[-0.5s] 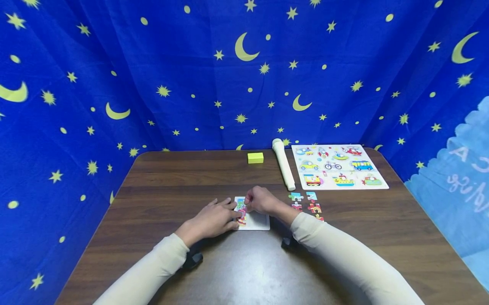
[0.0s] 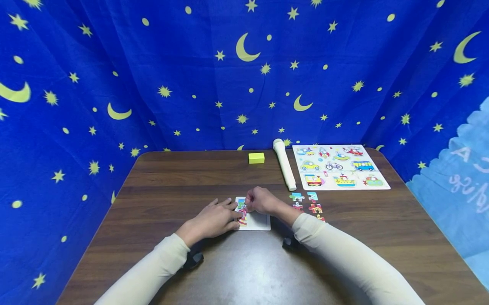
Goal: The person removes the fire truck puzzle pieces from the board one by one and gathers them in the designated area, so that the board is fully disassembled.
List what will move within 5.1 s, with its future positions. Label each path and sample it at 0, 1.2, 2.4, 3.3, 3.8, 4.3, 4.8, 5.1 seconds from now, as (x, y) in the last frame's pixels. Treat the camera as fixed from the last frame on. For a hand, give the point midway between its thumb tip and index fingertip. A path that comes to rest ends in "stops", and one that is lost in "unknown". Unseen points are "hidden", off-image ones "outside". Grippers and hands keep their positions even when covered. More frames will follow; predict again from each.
teal corner puzzle piece: (241, 203) (279, 196) stops
pink and purple puzzle piece: (243, 213) (243, 213) (242, 213) (243, 212) (254, 207) (285, 203) (282, 206) (282, 207)
left hand: (240, 222) (240, 221) (242, 211) unknown
right hand: (246, 209) (280, 199) (245, 215) (244, 212) (255, 206) (286, 203) (283, 204) (280, 201)

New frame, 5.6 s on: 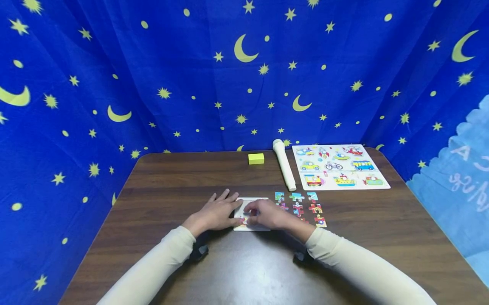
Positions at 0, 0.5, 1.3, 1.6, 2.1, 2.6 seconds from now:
red and cream corner puzzle piece: (241, 223) (241, 223) (241, 220) (241, 220) (241, 220) (263, 214)
right hand: (245, 218) (242, 222) (242, 222) (241, 223) (240, 224) (261, 217)

